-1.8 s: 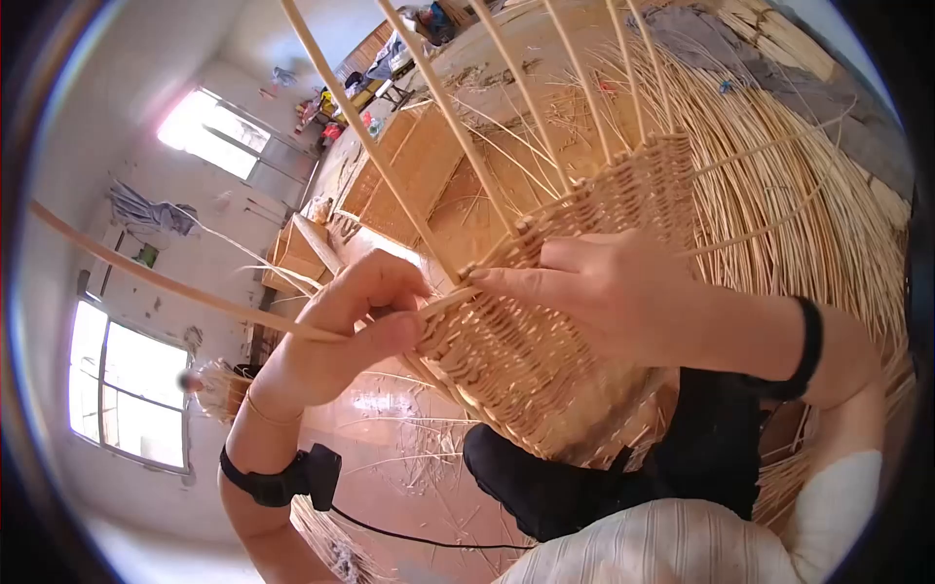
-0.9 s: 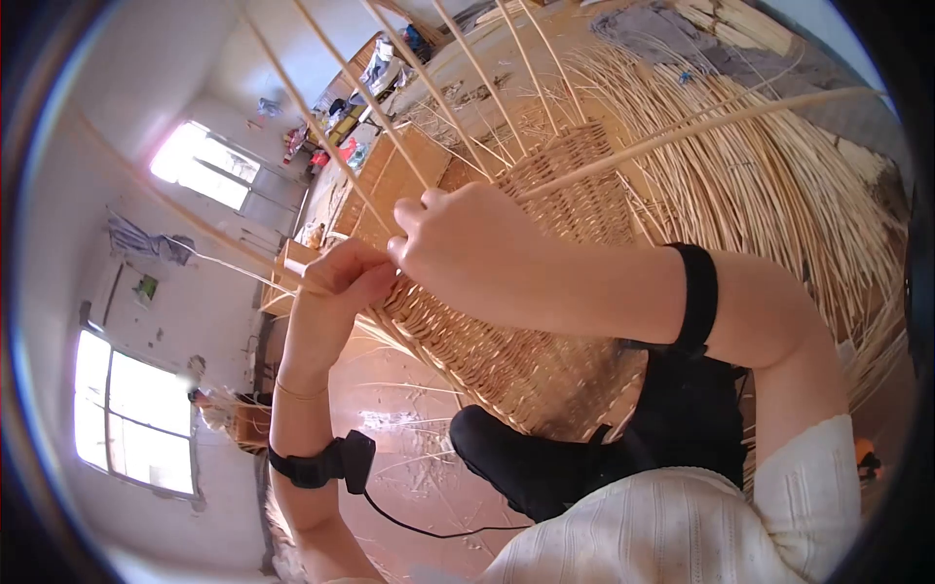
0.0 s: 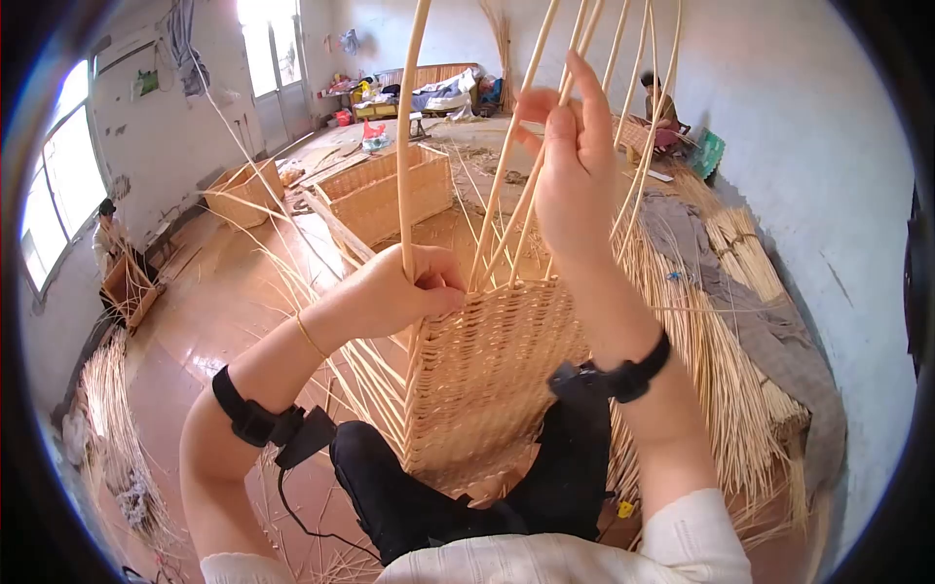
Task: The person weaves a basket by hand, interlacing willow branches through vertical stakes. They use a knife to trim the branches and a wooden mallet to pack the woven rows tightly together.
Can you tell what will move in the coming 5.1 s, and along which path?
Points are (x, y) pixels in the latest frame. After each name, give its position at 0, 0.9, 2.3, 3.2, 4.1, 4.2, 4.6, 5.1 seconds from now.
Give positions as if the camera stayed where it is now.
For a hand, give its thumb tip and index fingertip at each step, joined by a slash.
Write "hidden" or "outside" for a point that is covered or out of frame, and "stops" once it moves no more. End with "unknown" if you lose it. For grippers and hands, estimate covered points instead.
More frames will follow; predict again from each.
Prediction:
partly woven willow basket: (489, 372) (494, 369) (451, 372) (428, 364) (441, 380) (439, 391) (474, 379) (464, 331)
left hand: (460, 302)/(453, 301) (457, 300)/(468, 280) (435, 305)/(441, 291) (415, 268)/(422, 284) (400, 341)/(396, 329) (392, 375)/(384, 369) (424, 340)/(418, 338) (397, 301)/(396, 303)
right hand: (548, 112)/(554, 60) (402, 226)/(392, 219) (434, 250)/(438, 242) (491, 150)/(485, 159) (510, 285)/(511, 293) (498, 305)/(504, 310) (500, 289)/(495, 282) (457, 298)/(468, 277)

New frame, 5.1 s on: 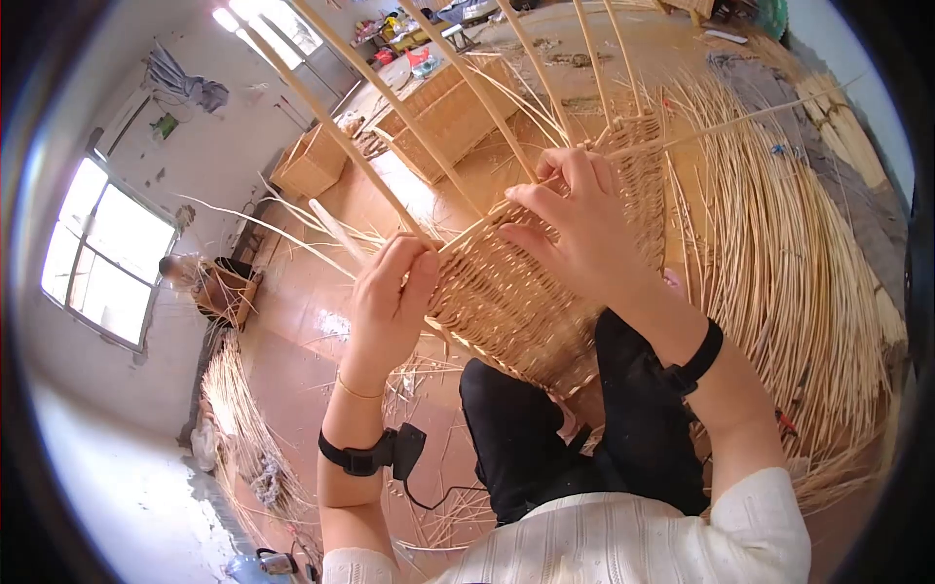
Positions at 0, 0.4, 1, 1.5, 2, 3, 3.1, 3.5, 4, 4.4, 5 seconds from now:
partly woven willow basket: (533, 277) (528, 277) (553, 304) (541, 305) (503, 303) (543, 287) (542, 289) (536, 299) (534, 296) (536, 285) (546, 284)
left hand: (429, 258)/(432, 258) (438, 255)/(442, 250) (492, 230)/(492, 226) (490, 227)/(482, 232) (481, 230)/(477, 230) (485, 230)/(479, 237) (477, 214)/(479, 227) (476, 213)/(472, 231) (466, 215)/(472, 227) (474, 232)/(484, 226) (510, 213)/(490, 214)
right hand: (514, 231)/(521, 198) (522, 238)/(534, 219) (521, 226)/(517, 217) (686, 238)/(681, 229) (427, 78)/(407, 54) (548, 67)/(539, 40) (640, 112)/(636, 110) (346, 146)/(291, 32) (571, 177)/(584, 142) (512, 216)/(522, 205) (566, 194)/(571, 185)

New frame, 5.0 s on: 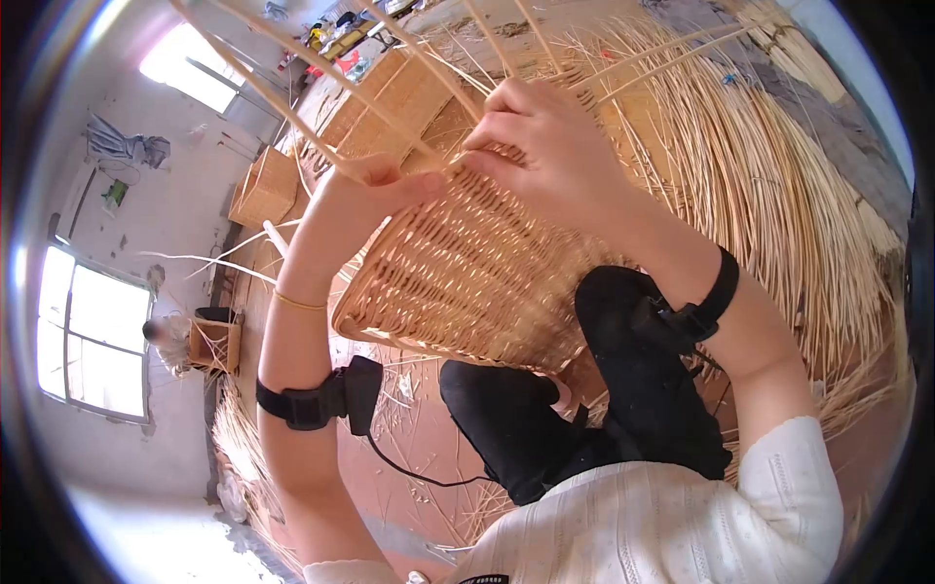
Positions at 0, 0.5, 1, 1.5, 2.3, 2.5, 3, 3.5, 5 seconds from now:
partly woven willow basket: (482, 263) (527, 258) (515, 288) (520, 257) (499, 251) (503, 243) (518, 244) (508, 260) (553, 248)
left hand: (427, 195)/(409, 201) (448, 166)/(448, 168) (446, 168)/(448, 170) (453, 171)/(445, 180) (454, 164)/(440, 149) (451, 171)/(446, 175) (457, 169)/(453, 171) (454, 164)/(448, 185) (514, 126)/(499, 125)
right hand: (478, 158)/(483, 147) (474, 156)/(473, 136) (513, 164)/(511, 156) outside (373, 166)/(384, 164) outside/(261, 10) (547, 24)/(554, 58) (482, 101)/(497, 78) (593, 106)/(589, 102)

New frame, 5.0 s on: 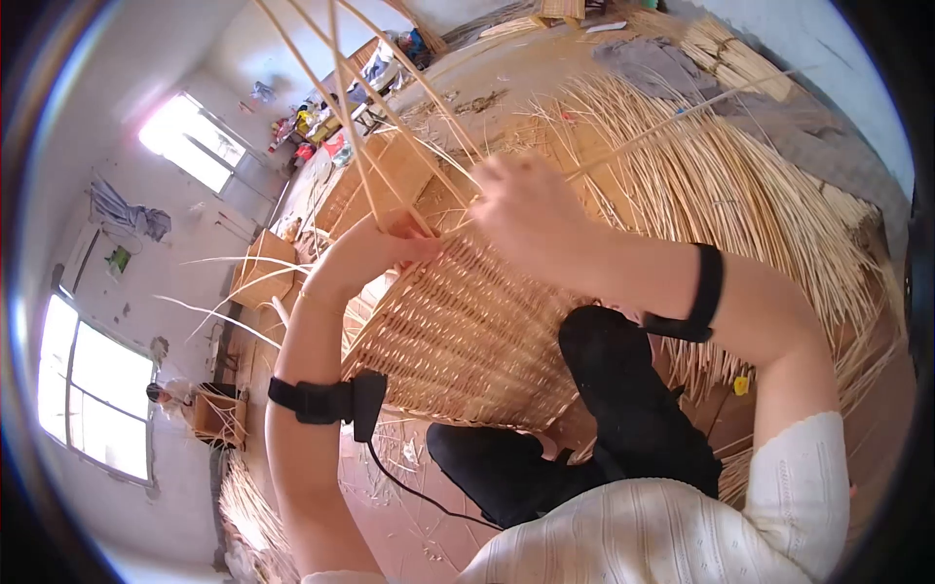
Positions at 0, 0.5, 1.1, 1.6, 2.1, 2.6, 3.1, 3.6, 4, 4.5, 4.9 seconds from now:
partly woven willow basket: (475, 328) (464, 323) (458, 315) (464, 320) (459, 313) (468, 314) (478, 299) (490, 291) (506, 297) (485, 288) (481, 287)
left hand: (437, 243)/(430, 241) (434, 243)/(429, 239) (437, 242)/(429, 239) (431, 247)/(420, 246) (438, 243)/(430, 234) (456, 235)/(436, 238) (481, 211)/(467, 215) (477, 201)/(469, 200) (483, 199)/(472, 201) (476, 200)/(465, 202) (470, 202)/(459, 203)
right hand: (490, 219)/(489, 215) (378, 98)/(356, 41) (380, 191)/(365, 178) (330, 134)/(322, 164) (449, 141)/(486, 103) (491, 166)/(525, 145) (493, 167)/(530, 149) (499, 183)/(516, 163) (495, 194)/(498, 181) (557, 118)/(556, 130) (372, 122)/(375, 113)

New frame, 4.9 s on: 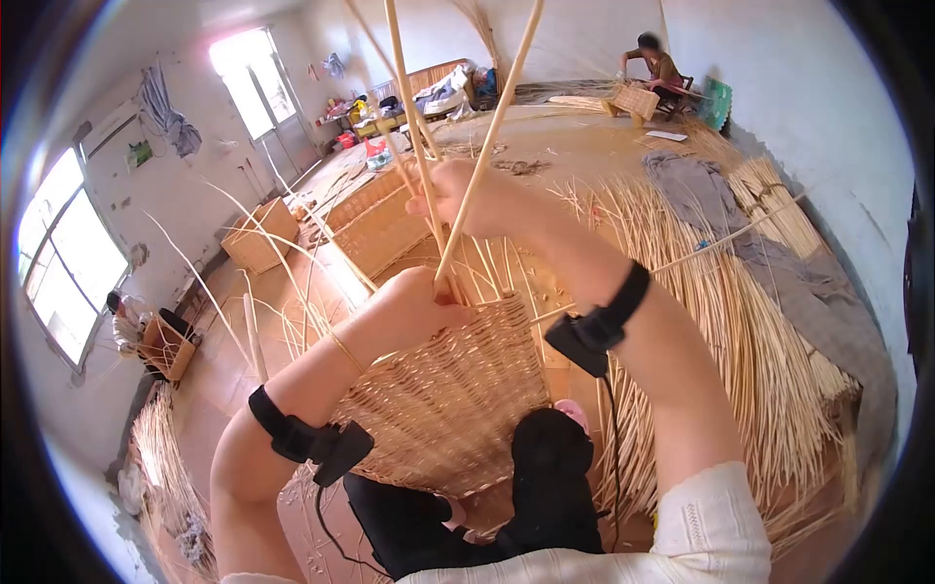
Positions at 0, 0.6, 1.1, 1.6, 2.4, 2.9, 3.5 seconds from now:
partly woven willow basket: (446, 394) (436, 405) (434, 406) (432, 395) (484, 382) (493, 401) (457, 409)
left hand: (465, 316)/(456, 309) (463, 316)/(446, 314) (471, 326)/(452, 310) (470, 325)/(458, 309) (507, 301)/(500, 301) (505, 295)/(506, 291) (502, 296)/(499, 294)
right hand: (404, 208)/(411, 192) (459, 294)/(464, 296) (420, 207)/(428, 157) (513, 287)/(525, 288) (532, 297)/(539, 289) (528, 310)/(523, 302) (523, 296)/(527, 284)

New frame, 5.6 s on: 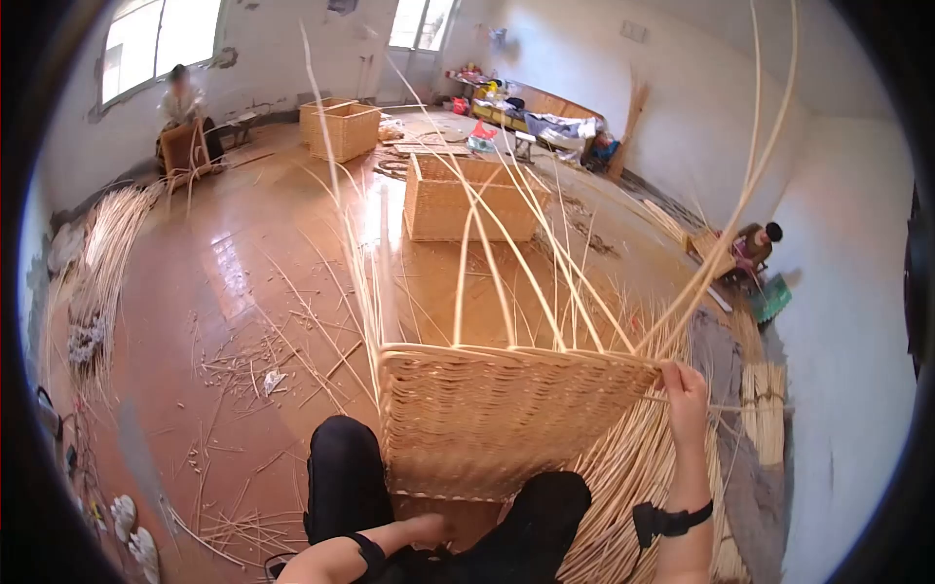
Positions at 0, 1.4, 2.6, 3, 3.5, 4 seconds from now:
partly woven willow basket: (504, 409) (549, 506) (525, 517) (542, 513) (589, 499) (582, 493)
left hand: (460, 536)/(453, 536) (621, 458)/(621, 439) (612, 463)/(611, 453) (630, 462)/(626, 449) (628, 453)/(624, 434) (627, 439)/(625, 416)
right hand: (666, 364)/(657, 371) (665, 454)/(663, 456) (656, 428)/(674, 422) (767, 439)/(735, 430) (624, 331)/(609, 367) (669, 315)/(627, 324)

